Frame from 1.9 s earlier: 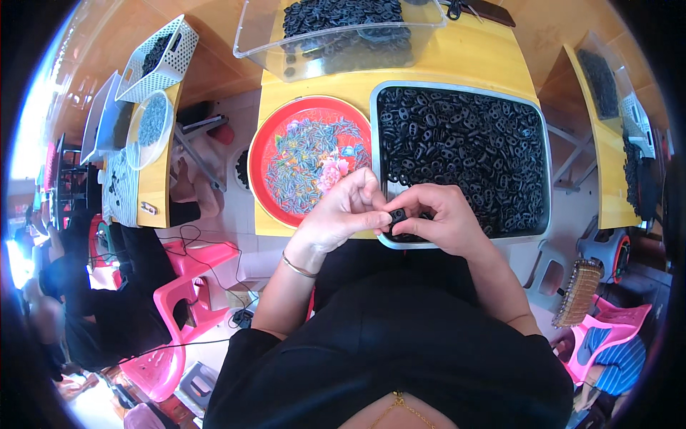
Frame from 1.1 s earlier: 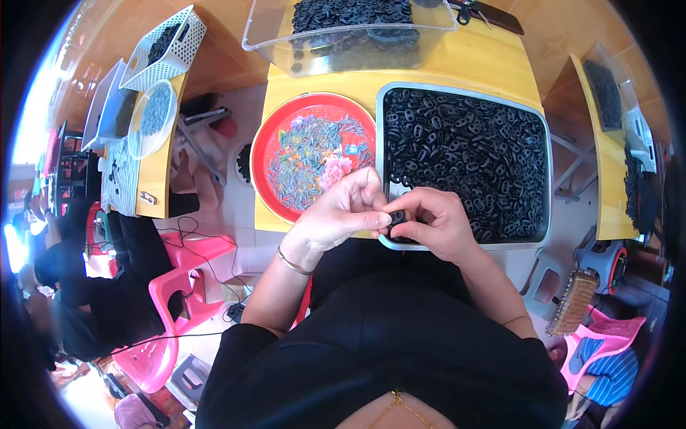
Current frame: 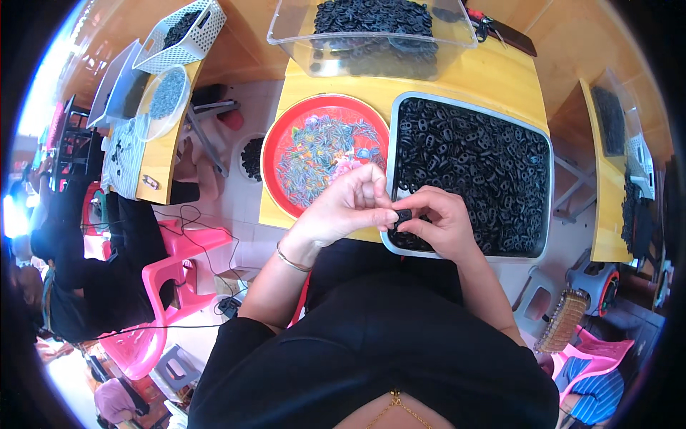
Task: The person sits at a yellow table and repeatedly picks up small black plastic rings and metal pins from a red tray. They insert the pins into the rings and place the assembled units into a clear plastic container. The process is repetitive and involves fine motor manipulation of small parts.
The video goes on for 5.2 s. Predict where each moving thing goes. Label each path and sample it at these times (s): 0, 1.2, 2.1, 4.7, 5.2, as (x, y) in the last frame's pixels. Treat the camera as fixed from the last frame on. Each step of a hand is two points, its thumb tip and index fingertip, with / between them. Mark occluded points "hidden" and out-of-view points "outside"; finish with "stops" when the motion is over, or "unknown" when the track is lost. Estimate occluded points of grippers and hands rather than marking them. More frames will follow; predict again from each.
black plastic oval ring unit: (403, 216) outside outside hidden hidden
left hand: (394, 216)/(379, 197) outside outside unknown
right hand: (399, 227)/(397, 206) (501, 201)/(493, 203) (466, 204)/(463, 203) (472, 244)/(472, 242) (463, 244)/(465, 240)

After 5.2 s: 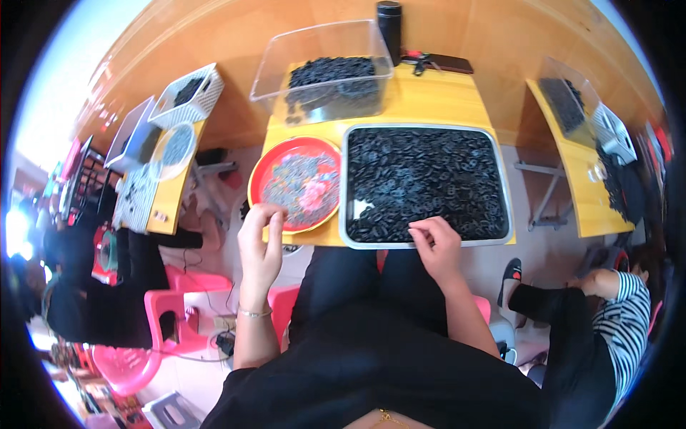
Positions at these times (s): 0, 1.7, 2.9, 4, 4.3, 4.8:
small metal pin: hidden hidden (332, 153) (362, 177) (368, 180) (373, 183)
left hand: (277, 216)/(280, 214) (317, 177)/(323, 172) (331, 161)/(328, 147) (354, 182)/(358, 172) (359, 186)/(361, 177) (366, 190)/(365, 180)

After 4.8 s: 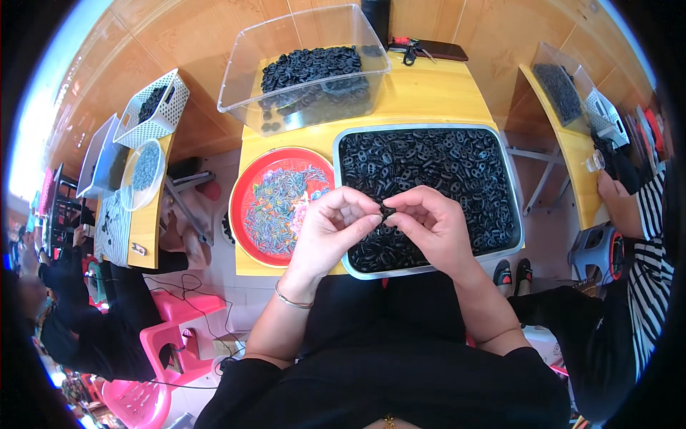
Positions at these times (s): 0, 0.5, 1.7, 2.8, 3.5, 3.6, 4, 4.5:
small metal pin: (383, 211) (383, 216) (383, 215) (397, 201) (388, 209) (389, 210) hidden hidden
black plastic ring insert: (388, 212) (387, 215) (388, 214) (403, 202) (393, 205) stops
left hand: (375, 221)/(374, 209) (376, 220)/(372, 201) (377, 218)/(377, 219) (365, 228)/(366, 229) (375, 216)/(381, 194) stops
right hand: (394, 219)/(390, 203) (395, 220)/(389, 207) (394, 219)/(390, 204) (409, 206)/(401, 193) (404, 210)/(397, 196) (403, 212)/(396, 197) (400, 215)/(395, 199) (398, 216)/(396, 203)

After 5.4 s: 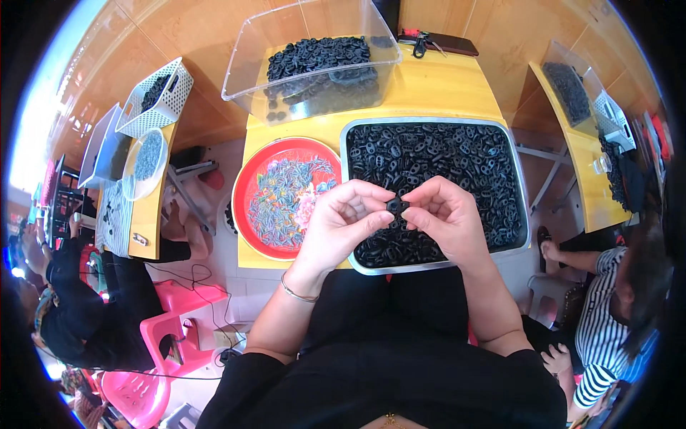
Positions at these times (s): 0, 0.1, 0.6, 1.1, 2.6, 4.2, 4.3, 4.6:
black plastic oval ring shell: (394, 207) (395, 209) (392, 205) (404, 224) (414, 219) (398, 206) stops
right hand: (407, 213)/(408, 202) (407, 214)/(408, 205) (398, 224)/(401, 198) (395, 244)/(390, 213) (412, 236)/(407, 207) (401, 220)/(401, 195) stops

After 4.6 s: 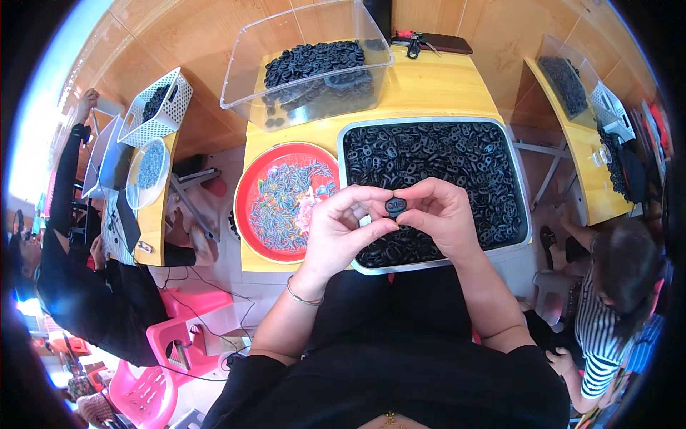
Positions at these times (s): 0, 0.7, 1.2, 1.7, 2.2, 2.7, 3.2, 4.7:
black plastic oval ring shell: (396, 206) (393, 211) (393, 216) stops
left hand: (391, 227)/(389, 195) (390, 229)/(389, 200) (389, 230)/(388, 207) stops
right hand: (400, 218)/(397, 195) (401, 222)/(399, 200) (400, 229)/(399, 206) (400, 231)/(401, 211) stops

